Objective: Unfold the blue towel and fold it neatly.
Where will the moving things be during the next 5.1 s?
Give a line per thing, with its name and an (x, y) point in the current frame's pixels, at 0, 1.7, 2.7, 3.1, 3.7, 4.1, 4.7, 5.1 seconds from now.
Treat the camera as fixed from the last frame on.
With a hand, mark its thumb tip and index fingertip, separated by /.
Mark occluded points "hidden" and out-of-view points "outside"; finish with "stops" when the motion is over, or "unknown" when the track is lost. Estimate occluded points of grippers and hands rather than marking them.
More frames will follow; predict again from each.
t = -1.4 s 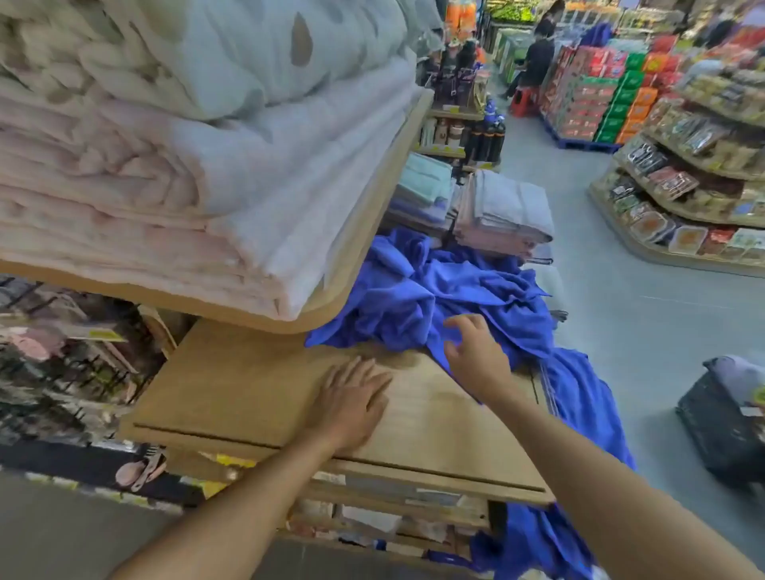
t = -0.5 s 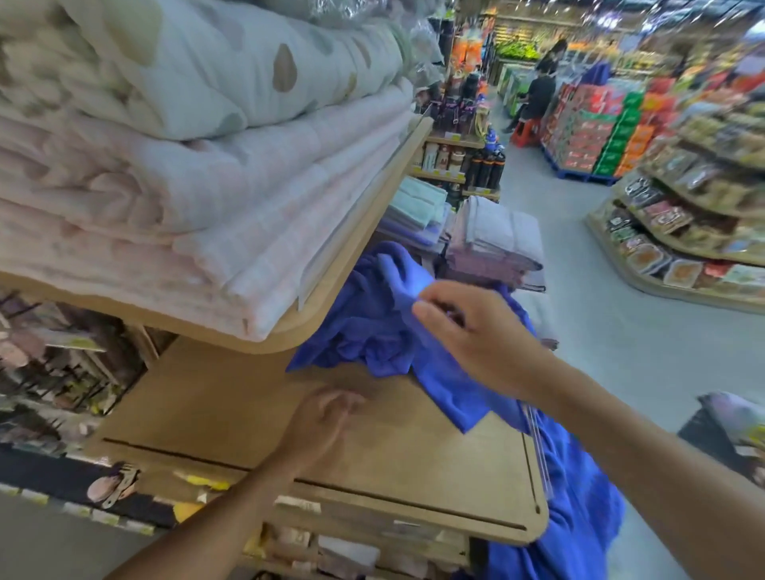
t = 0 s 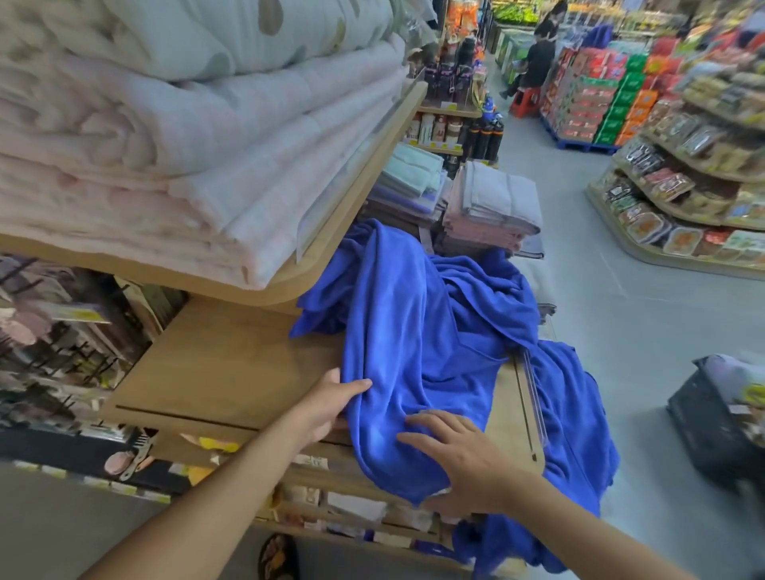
blue towel with white tag: (412, 377) (417, 380) (414, 394) (418, 392) (445, 378) (446, 369) (482, 310) (483, 308)
left hand: (370, 383)/(373, 377) (366, 328)/(375, 324) (407, 346)/(410, 343) (412, 351)/(408, 350) (454, 270)/(474, 285) (455, 255)/(471, 264) (537, 94)/(540, 115) (583, 99)/(588, 122)
right hand: (424, 500)/(398, 438) (429, 428)/(444, 450) (431, 455)/(422, 452) (428, 434)/(419, 431) (458, 284)/(452, 278) (468, 263)/(484, 273) (553, 200)/(545, 222) (560, 184)/(622, 203)

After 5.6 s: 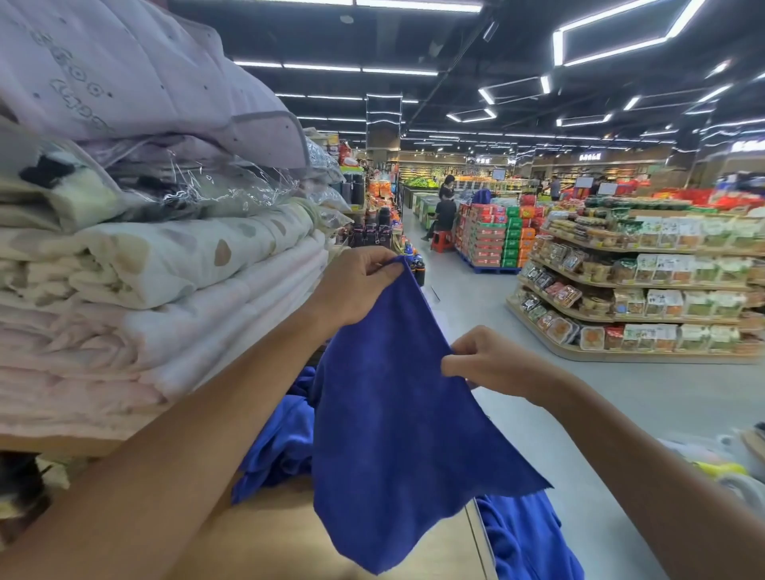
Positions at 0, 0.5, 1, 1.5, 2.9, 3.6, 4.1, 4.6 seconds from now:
blue towel with white tag: (400, 425) (399, 392) (417, 394) (440, 561) (343, 562) (334, 571) (341, 565) (343, 564)
left hand: (401, 261)/(410, 270) (352, 225)/(360, 232) (335, 262)/(345, 275) (297, 454)/(304, 459) outside outside outside outside
right hand: (443, 368)/(458, 386) (496, 381)/(487, 401) (547, 360)/(539, 368) (546, 426)/(537, 419) (374, 561)/(377, 534) (375, 564)/(376, 533) (428, 544)/(418, 536) outside

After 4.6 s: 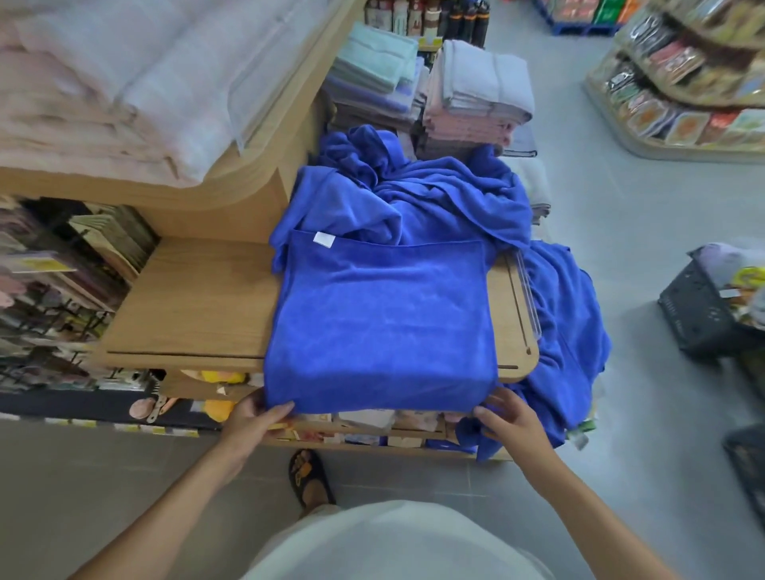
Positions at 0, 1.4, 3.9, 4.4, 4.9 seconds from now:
blue towel with white tag: (385, 325) (384, 336) (389, 281) (380, 321) (381, 337)
left hand: (292, 403)/(287, 390) (263, 429)/(259, 426) unknown
right hand: (474, 411)/(476, 394) (478, 417)/(482, 423) (490, 179)/(488, 178) (481, 356)/(480, 348) (467, 296)/(476, 297)

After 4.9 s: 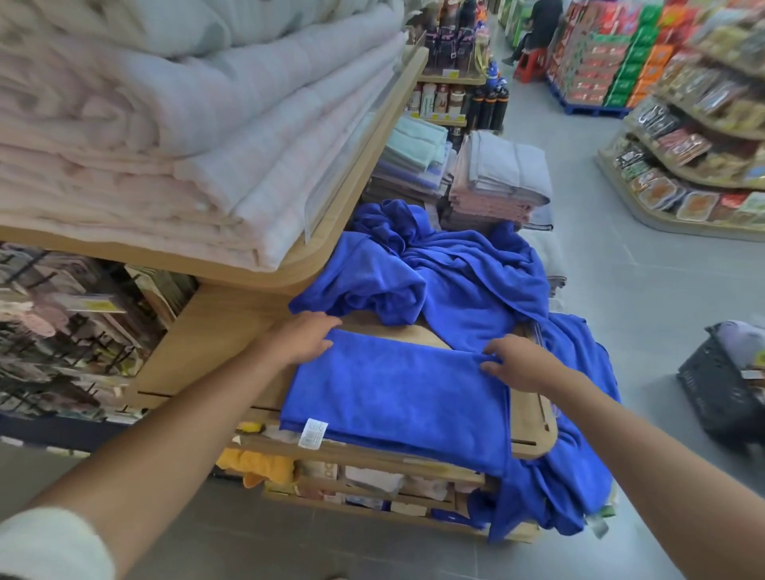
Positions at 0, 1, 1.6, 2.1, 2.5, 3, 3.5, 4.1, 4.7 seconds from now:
blue towel with white tag: (400, 397) (381, 395) stops
left hand: (330, 338)/(340, 321) (294, 341)/(294, 339) (349, 374)/(356, 357) (349, 376)/(357, 358) (348, 376)/(357, 357) (349, 375)/(357, 358) (348, 375)/(356, 359) (348, 375)/(356, 358) (349, 375)/(355, 352)
right hand: (487, 363)/(495, 364) (482, 364)/(483, 360) (488, 367)/(492, 363) (476, 355)/(485, 358) (486, 361)/(489, 349) (472, 361)/(479, 367) (478, 375)/(474, 367) (490, 357)/(474, 353) (505, 348)/(494, 333)

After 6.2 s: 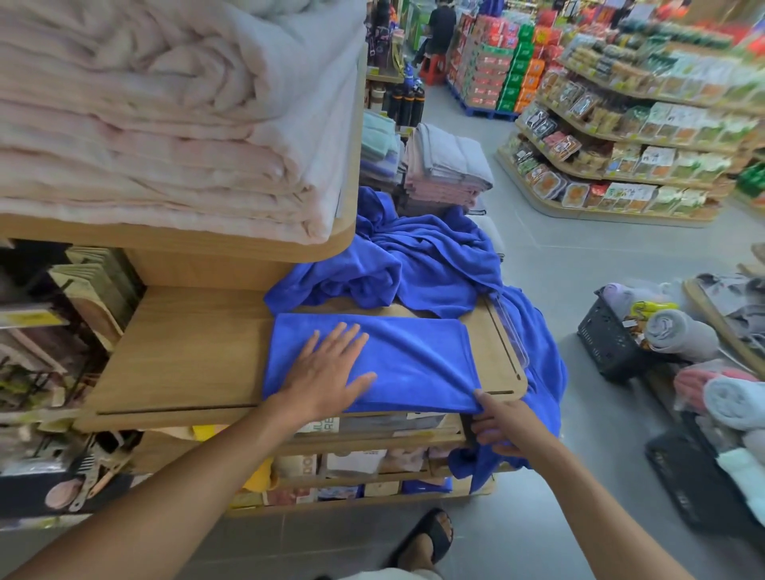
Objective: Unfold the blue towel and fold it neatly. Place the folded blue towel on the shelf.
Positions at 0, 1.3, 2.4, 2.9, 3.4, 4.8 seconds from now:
blue towel with white tag: (377, 364) (392, 358) (326, 359) (214, 367) (137, 347) (169, 342)
blue towel: (440, 259) (440, 259) (440, 259) (440, 259) (440, 259) (423, 299)
left hand: (372, 372)/(362, 330) (395, 364)/(380, 327) (356, 351)/(348, 321) (242, 369)/(242, 334) (249, 320)/(261, 306) (413, 343)/(412, 308)
right hand: (473, 391)/(474, 422) (463, 332)/(467, 339) (401, 351)/(406, 334) (399, 347)/(404, 329) (397, 346)/(402, 330) (470, 247)/(470, 254)

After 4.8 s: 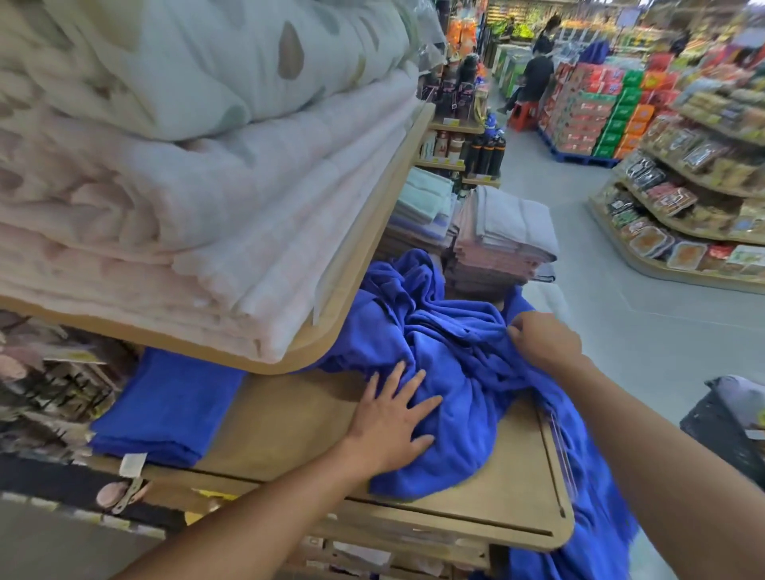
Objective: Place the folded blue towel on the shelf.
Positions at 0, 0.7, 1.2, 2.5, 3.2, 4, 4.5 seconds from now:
blue towel: (454, 383) (447, 420) (433, 462) (443, 451) (452, 428) (459, 433) (461, 420)
left hand: (432, 437)/(438, 393) (372, 337)/(403, 361) (418, 407)/(439, 425) (342, 336)/(335, 322) (358, 418)/(356, 440) (356, 539)/(372, 569) (367, 470)/(401, 470)
right hand: (517, 329)/(518, 337) (401, 483)/(401, 491) (419, 344)/(444, 305) (592, 312)/(586, 324) (467, 395)/(473, 353) (438, 478)/(432, 445) (423, 558)/(443, 523)

